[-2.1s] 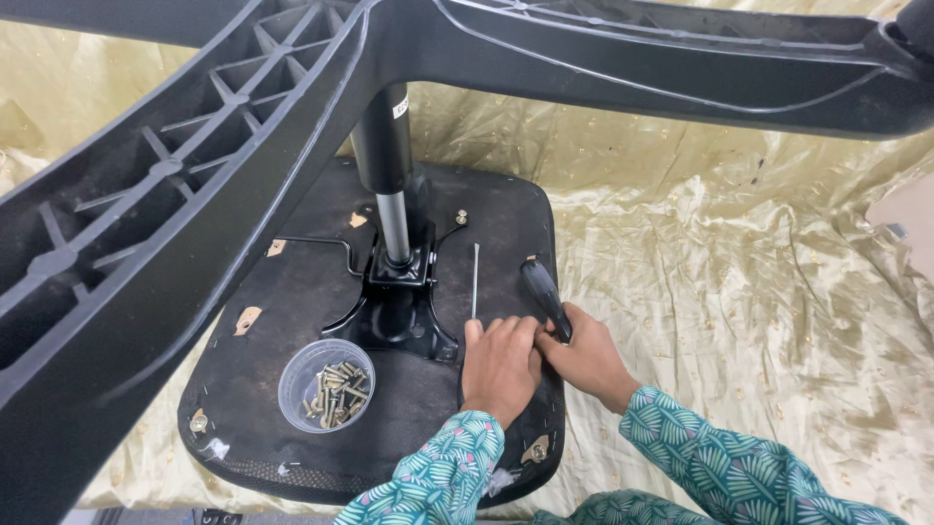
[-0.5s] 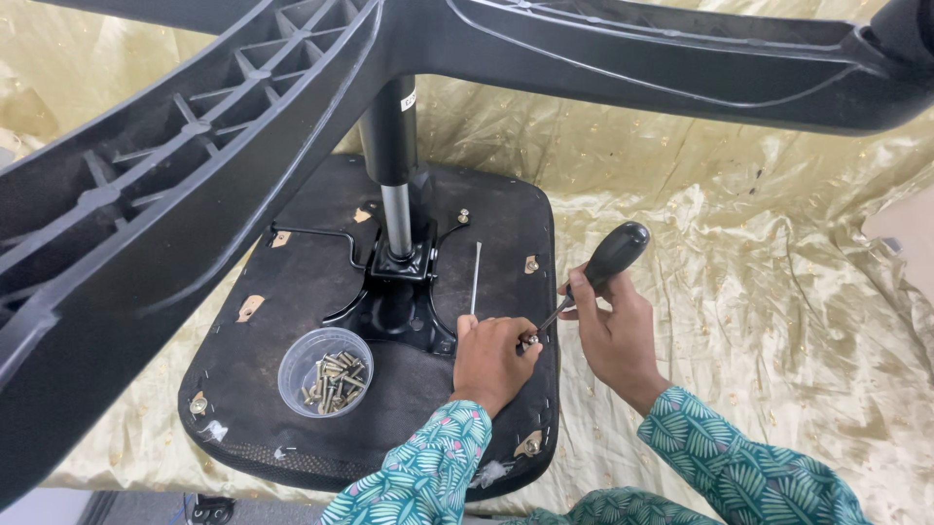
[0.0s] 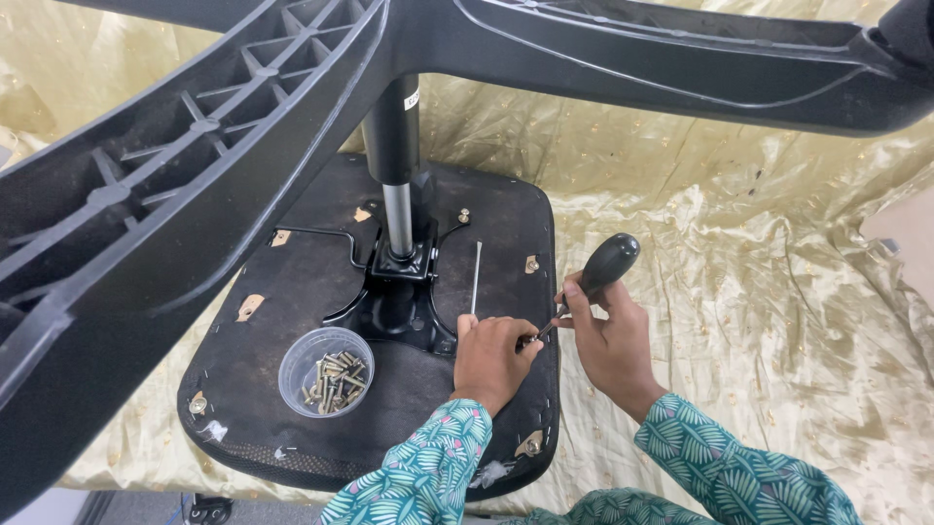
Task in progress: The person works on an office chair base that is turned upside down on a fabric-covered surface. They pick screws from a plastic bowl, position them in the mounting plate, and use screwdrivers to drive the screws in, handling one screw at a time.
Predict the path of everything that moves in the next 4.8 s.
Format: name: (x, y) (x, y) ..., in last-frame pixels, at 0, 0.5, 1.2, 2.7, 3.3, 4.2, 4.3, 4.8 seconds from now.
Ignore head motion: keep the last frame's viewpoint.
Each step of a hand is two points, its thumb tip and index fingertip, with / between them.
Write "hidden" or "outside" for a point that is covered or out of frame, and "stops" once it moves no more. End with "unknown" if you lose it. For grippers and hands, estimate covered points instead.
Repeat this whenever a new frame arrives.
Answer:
black-handled screwdriver: (590, 283) (588, 282) (584, 290) (490, 330) (496, 301) stops
black-handled screwdriver: (476, 289) (476, 289) (476, 289) (467, 338) (538, 318) (613, 289) (617, 289) (606, 283)
left hand: (540, 345)/(535, 339) (540, 344)/(535, 336) (540, 345)/(534, 336) (481, 313)/(458, 331) (534, 272)/(525, 311) (533, 345)/(532, 328) (533, 345)/(529, 317) (537, 345)/(539, 335)
right hand: (568, 289)/(567, 281) (568, 287)/(566, 278) (557, 306)/(569, 285) (482, 353)/(503, 313) (521, 347)/(545, 262) (600, 272)/(596, 286) (599, 271)/(597, 287) (593, 275)/(592, 273)

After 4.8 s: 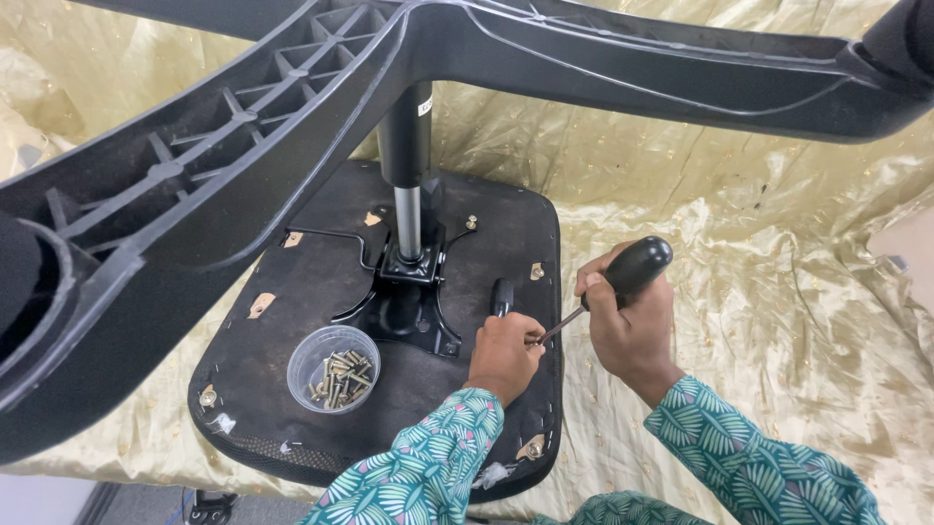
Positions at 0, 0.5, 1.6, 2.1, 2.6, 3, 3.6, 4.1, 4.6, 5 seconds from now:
black-handled screwdriver: (502, 300) (502, 300) (502, 300) (502, 300) (495, 326) (475, 317) (502, 300) (558, 302) (583, 270) (582, 281)
black-handled screwdriver: (610, 284) (589, 258) (585, 255) (577, 249) (524, 319) (507, 326) (467, 321) stops
left hand: (541, 346)/(544, 337) (542, 346)/(541, 334) (547, 344)/(544, 331) (528, 349)/(536, 326) (521, 347)/(483, 316) (487, 328)/(463, 315) (509, 305)/(497, 298) (553, 323)/(549, 297) (527, 353)/(533, 335) (544, 354)/(542, 343)
right hand: (597, 277)/(597, 275) (569, 264)/(571, 246) (560, 265)/(576, 260) (559, 258)/(565, 262) (512, 315)/(523, 337) (502, 335)/(509, 338) (532, 321)/(511, 331) (561, 286)/(557, 297) (580, 277)/(590, 261) (577, 294)/(590, 276)

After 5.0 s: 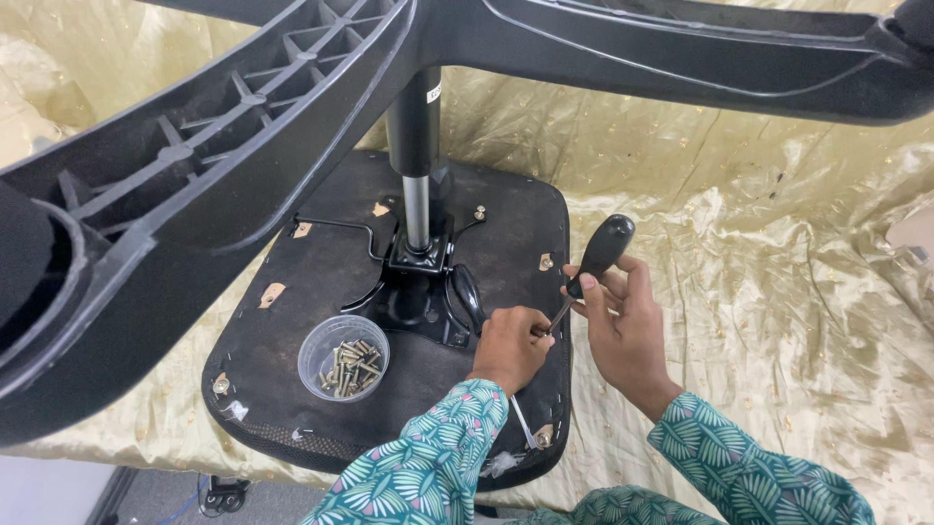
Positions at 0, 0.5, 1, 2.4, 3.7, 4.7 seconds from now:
black-handled screwdriver: (593, 265) (595, 275) (586, 275) (598, 267) (560, 291) (558, 293)
right hand: (587, 280)/(600, 262) (569, 300)/(583, 272) (565, 309)/(561, 273) (557, 287)/(579, 287) (550, 324)/(558, 327) (551, 327)/(557, 330)

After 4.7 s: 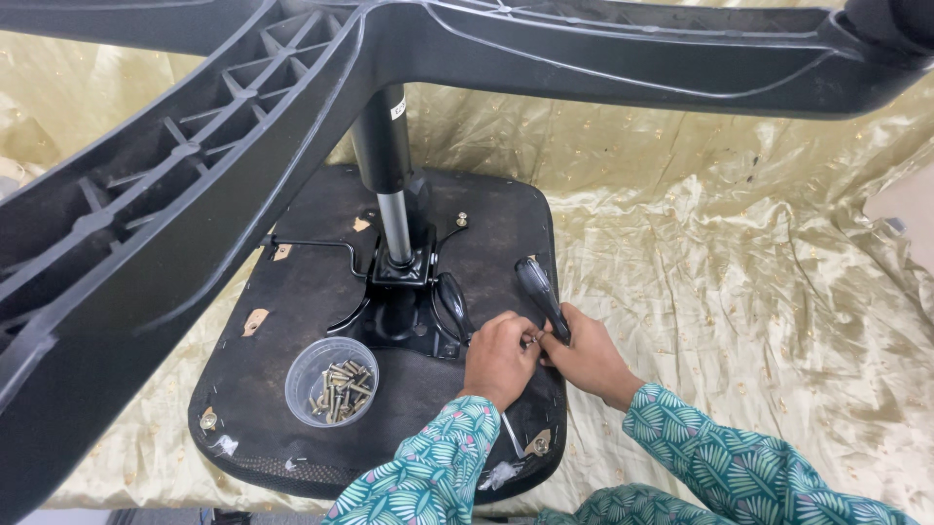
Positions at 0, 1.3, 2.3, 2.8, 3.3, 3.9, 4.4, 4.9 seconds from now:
black-handled screwdriver: (546, 299) (585, 255) (609, 273) (589, 273) (584, 270) (582, 268) (572, 266) (567, 281)
right hand: (541, 335)/(548, 337) (558, 272)/(558, 265) (597, 277)/(583, 275) (568, 289)/(558, 284) (563, 290)/(556, 281) (569, 294)/(559, 282) (551, 295)/(549, 280) (554, 319)/(569, 322)

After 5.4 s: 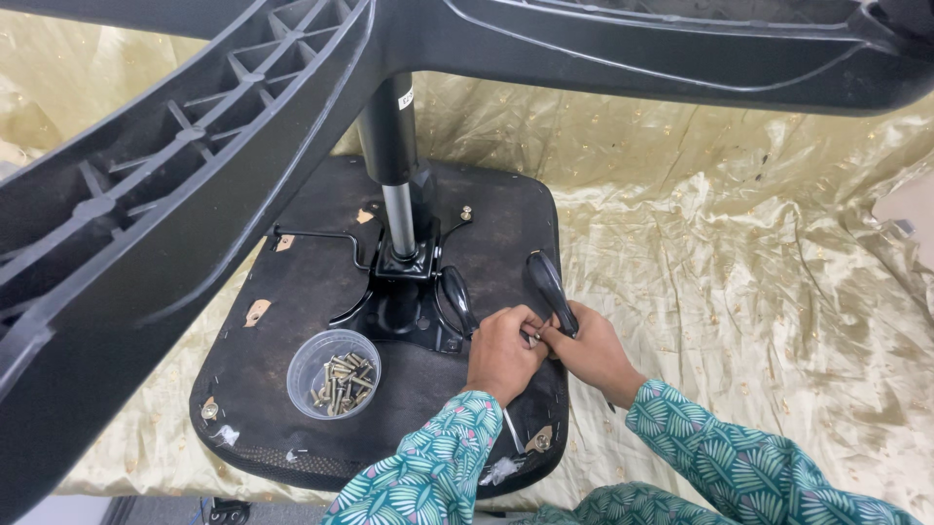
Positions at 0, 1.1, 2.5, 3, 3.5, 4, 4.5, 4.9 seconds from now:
black-handled screwdriver: (555, 298) (560, 277) (561, 287) (593, 271) (572, 271) (557, 286) (553, 299) (555, 298)
right hand: (543, 328)/(553, 334) (557, 294)/(561, 320) (527, 305)/(543, 290) (565, 284)/(559, 281) (541, 298)/(551, 278) (547, 316)/(560, 326) (541, 332)/(554, 339) (546, 331)/(553, 337)

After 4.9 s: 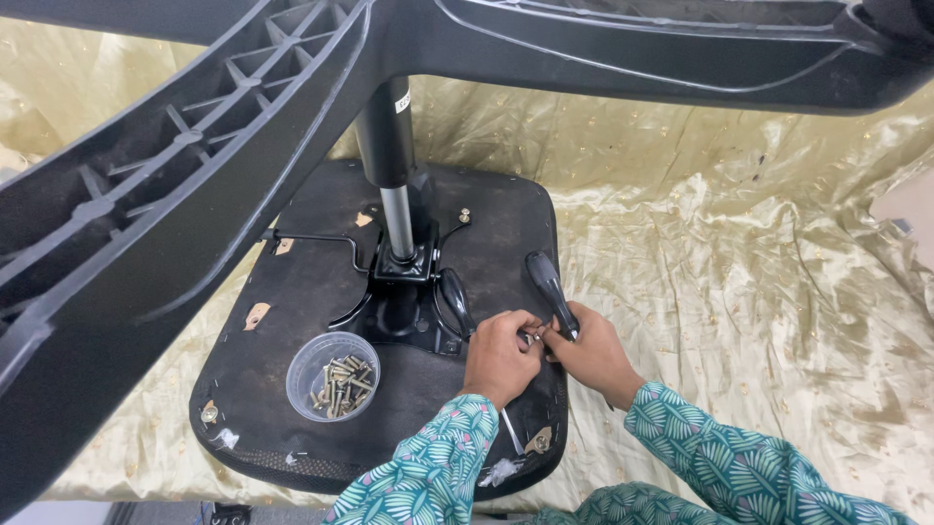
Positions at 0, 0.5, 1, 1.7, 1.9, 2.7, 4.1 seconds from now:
black-handled screwdriver: (555, 298) (570, 266) (576, 258) (553, 279) (566, 273) (576, 274) (566, 298)
right hand: (546, 331)/(553, 336) (572, 289)/(566, 304) (551, 283)/(555, 274) (531, 308)/(539, 287) (529, 297)/(545, 273) (539, 290)/(557, 280) (548, 332)/(561, 337)

